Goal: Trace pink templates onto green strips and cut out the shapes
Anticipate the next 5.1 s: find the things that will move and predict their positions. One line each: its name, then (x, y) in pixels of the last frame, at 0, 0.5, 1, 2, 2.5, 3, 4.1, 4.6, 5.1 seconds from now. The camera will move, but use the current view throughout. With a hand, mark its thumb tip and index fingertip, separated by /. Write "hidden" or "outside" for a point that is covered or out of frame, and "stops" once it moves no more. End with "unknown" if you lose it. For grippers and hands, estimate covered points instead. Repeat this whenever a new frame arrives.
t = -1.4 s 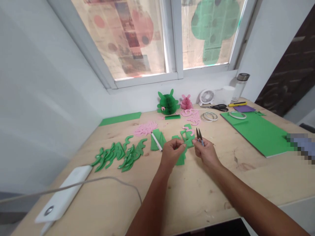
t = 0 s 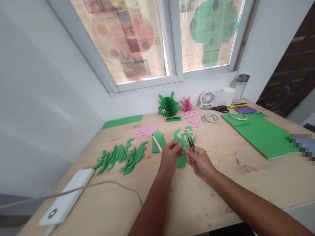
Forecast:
small black thread snips: (192, 145) (194, 145) (188, 148) (186, 152) stops
right hand: (185, 149)/(189, 152) (186, 147)/(190, 151) (188, 144)/(185, 153) (184, 147)/(183, 156) stops

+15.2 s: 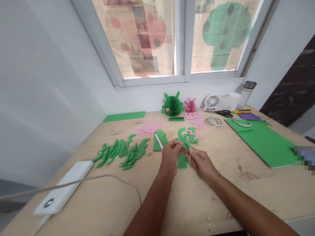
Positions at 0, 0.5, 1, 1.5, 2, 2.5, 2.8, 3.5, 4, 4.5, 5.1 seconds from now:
small black thread snips: (190, 153) (190, 153) (190, 153) (190, 152) (190, 152) (190, 153) (190, 153) (200, 143) (205, 143) (202, 143) (191, 151)
green piece with curved cutout: (184, 140) (183, 140) (183, 140) (183, 140) (183, 140) (183, 140) (183, 140) (191, 152) (192, 149) (191, 144) (186, 140)
left hand: (184, 143)/(182, 146) (184, 143)/(182, 146) (184, 144)/(182, 146) (184, 144)/(182, 145) (184, 144)/(182, 146) (184, 144)/(182, 146) (184, 144)/(182, 146) (191, 150)/(188, 153) (197, 152)/(191, 155) (192, 147)/(187, 150) (185, 142)/(180, 145)
right hand: (189, 148)/(187, 158) (189, 148)/(187, 158) (189, 148)/(187, 158) (189, 148)/(187, 158) (189, 148)/(187, 157) (189, 148)/(187, 157) (189, 148)/(187, 158) (194, 145)/(198, 152) (196, 144)/(198, 147) (195, 144)/(196, 149) (192, 145)/(189, 157)

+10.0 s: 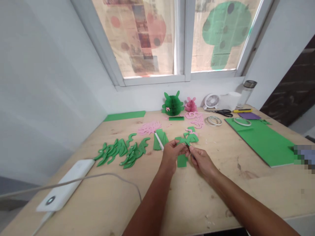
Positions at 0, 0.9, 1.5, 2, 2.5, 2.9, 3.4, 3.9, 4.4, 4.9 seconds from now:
small black thread snips: (190, 150) (189, 151) (189, 152) (189, 152) (189, 152) (189, 152) (189, 152) (190, 151) (199, 146) (198, 145)
green piece with curved cutout: (188, 140) (188, 141) (188, 141) (188, 142) (188, 142) (188, 142) (188, 142) (188, 140) (189, 148) (191, 153)
right hand: (190, 146)/(187, 156) (189, 147)/(187, 158) (189, 147)/(187, 158) (189, 147)/(187, 158) (189, 147)/(187, 158) (189, 147)/(187, 158) (189, 146)/(187, 158) (191, 146)/(188, 157) (192, 147)/(193, 151) (192, 147)/(192, 152)

